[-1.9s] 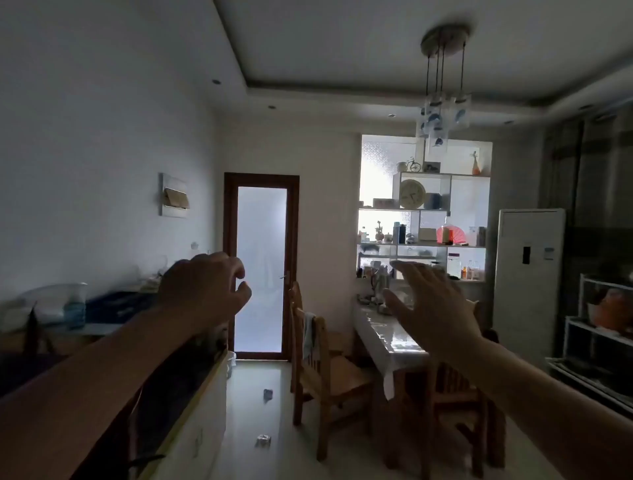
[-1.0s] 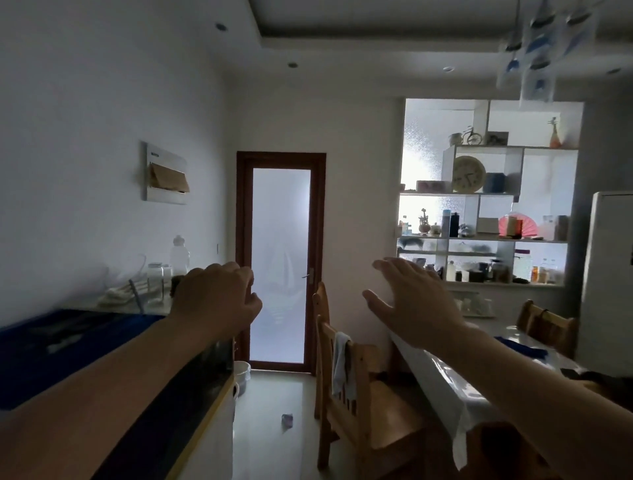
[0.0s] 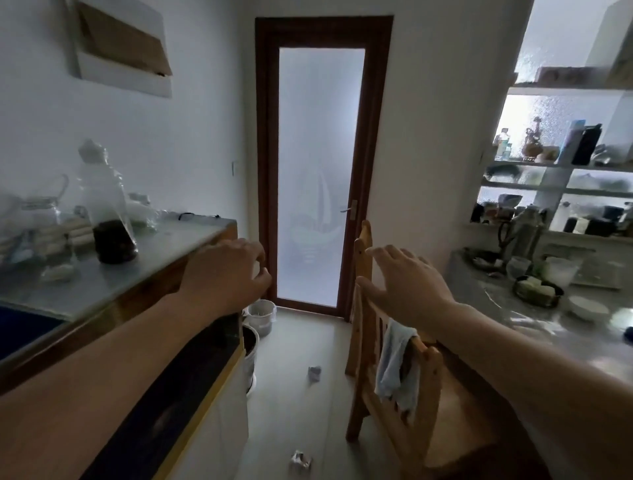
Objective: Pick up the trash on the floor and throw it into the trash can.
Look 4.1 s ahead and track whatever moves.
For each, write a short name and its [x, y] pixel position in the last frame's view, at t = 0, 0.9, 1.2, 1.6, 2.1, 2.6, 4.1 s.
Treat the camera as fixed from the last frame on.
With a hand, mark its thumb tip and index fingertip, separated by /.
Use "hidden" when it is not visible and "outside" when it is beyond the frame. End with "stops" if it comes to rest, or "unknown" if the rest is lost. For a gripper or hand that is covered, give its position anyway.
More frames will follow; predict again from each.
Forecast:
clear and orange snack wrapper: [301, 461] [301, 461] [301, 461] [301, 461] [301, 461] [303, 462] [327, 297]
left hand: [269, 261]/[263, 255] [293, 281]/[290, 281] [285, 321]/[284, 321] [278, 396]/[276, 400] [285, 449]/[281, 454] [295, 455]/[294, 453] [298, 305]/[300, 304]
right hand: [355, 274]/[365, 246] [319, 295]/[324, 289] [315, 336]/[320, 335] [308, 402]/[313, 398] [305, 447]/[305, 439] [304, 456]/[306, 445] [329, 293]/[330, 294]

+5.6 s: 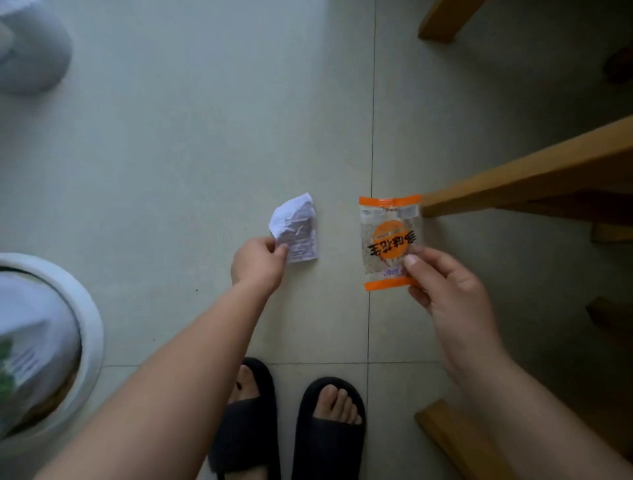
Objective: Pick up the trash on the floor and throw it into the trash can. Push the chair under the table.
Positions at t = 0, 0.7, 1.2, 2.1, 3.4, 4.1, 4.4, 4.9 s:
clear and orange snack wrapper: [392, 242] hidden hidden outside hidden hidden hidden hidden
crumpled white paper: [296, 228] hidden hidden outside hidden hidden hidden hidden

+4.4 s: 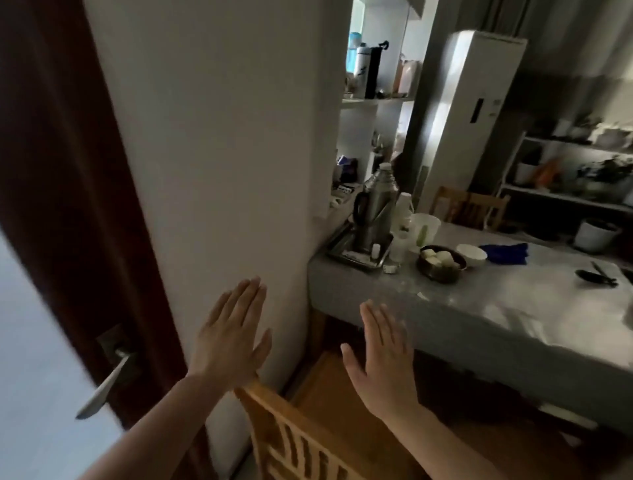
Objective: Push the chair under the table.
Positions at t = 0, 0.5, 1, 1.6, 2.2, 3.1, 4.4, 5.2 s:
wooden slat-back chair: [321, 426] [321, 426] [321, 426] outside [332, 463] [364, 406] [377, 364] [374, 358]
left hand: [271, 329]/[258, 288] [338, 344]/[331, 310] [329, 363]/[328, 344] [324, 392]/[319, 392] [329, 373]/[303, 383] [366, 330]/[345, 348] [395, 261]/[381, 272] [408, 264]/[400, 274]
right hand: [344, 340]/[364, 300] [379, 362]/[398, 340] [351, 376]/[370, 399] [349, 405]/[349, 422] [357, 381]/[370, 425] [395, 331]/[410, 364] [421, 255]/[424, 281] [435, 263]/[443, 280]

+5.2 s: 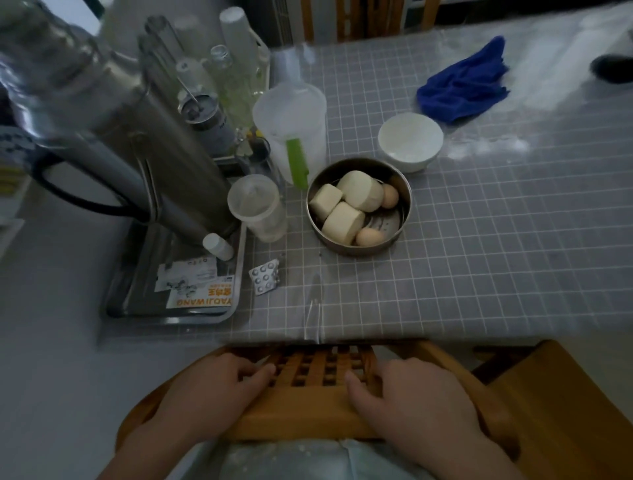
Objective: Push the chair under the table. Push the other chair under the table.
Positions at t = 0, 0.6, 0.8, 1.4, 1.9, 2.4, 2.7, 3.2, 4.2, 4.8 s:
wooden slat-back chair: [312, 381] [320, 386] [322, 378] [307, 354] stops
wooden chair with light blue towel: [564, 411] [564, 411] [564, 411] [564, 411] [564, 411] [564, 411] [564, 411] [564, 411] outside outside
left hand: [277, 361]/[271, 384] [260, 342]/[249, 372] [267, 349]/[262, 361] outside/[604, 479] unknown
right hand: [343, 367]/[376, 394] [342, 358]/[374, 384] [345, 357]/[362, 345] outside unknown

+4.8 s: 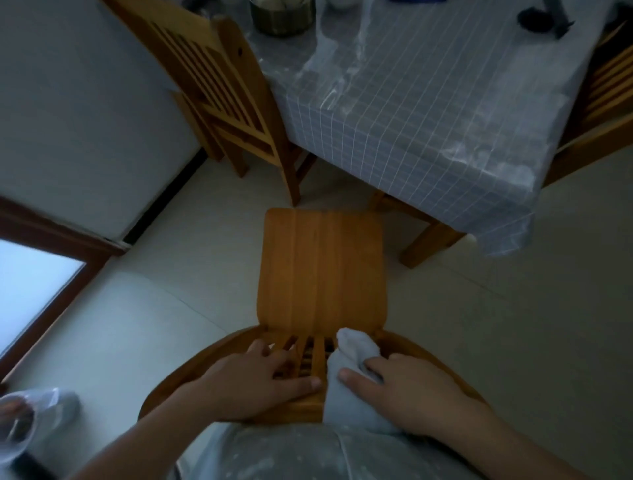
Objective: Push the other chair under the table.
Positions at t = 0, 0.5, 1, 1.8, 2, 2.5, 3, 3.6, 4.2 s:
wooden chair with light blue towel: [319, 312] [326, 289] [320, 264] [321, 247] [319, 244] [313, 239] [316, 234] [323, 229] [316, 231]
left hand: [323, 381]/[300, 359] [332, 344]/[311, 348] [317, 257]/[300, 266] [317, 171]/[306, 183] [304, 153]/[298, 168] [296, 130]/[286, 162] [302, 118]/[295, 136] [331, 81]/[323, 104] [324, 72]/[318, 93]
right hand: [339, 366]/[356, 372] [359, 328]/[395, 369] [349, 246]/[385, 277] [351, 159]/[372, 201] [339, 139]/[347, 172] [321, 147]/[339, 183] [331, 125]/[334, 162] [361, 77]/[375, 115] [353, 63]/[369, 102]

